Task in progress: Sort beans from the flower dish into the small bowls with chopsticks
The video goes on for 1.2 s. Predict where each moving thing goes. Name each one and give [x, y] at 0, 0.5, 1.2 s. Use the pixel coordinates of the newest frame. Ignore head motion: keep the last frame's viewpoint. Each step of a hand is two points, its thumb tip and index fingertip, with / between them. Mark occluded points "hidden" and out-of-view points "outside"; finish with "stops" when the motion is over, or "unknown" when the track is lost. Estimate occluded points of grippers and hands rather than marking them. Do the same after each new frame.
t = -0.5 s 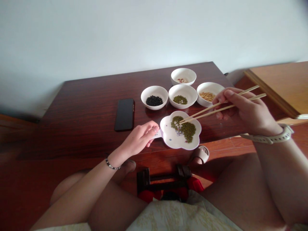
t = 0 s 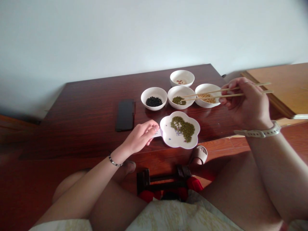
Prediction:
pair of wooden chopsticks: [227, 93] [227, 105] [211, 128]
left hand: [161, 127]/[157, 134] [161, 129]/[157, 136] [162, 133]/[156, 142]
right hand: [233, 81]/[232, 89] [235, 84]/[229, 99] [207, 114]/[215, 118]

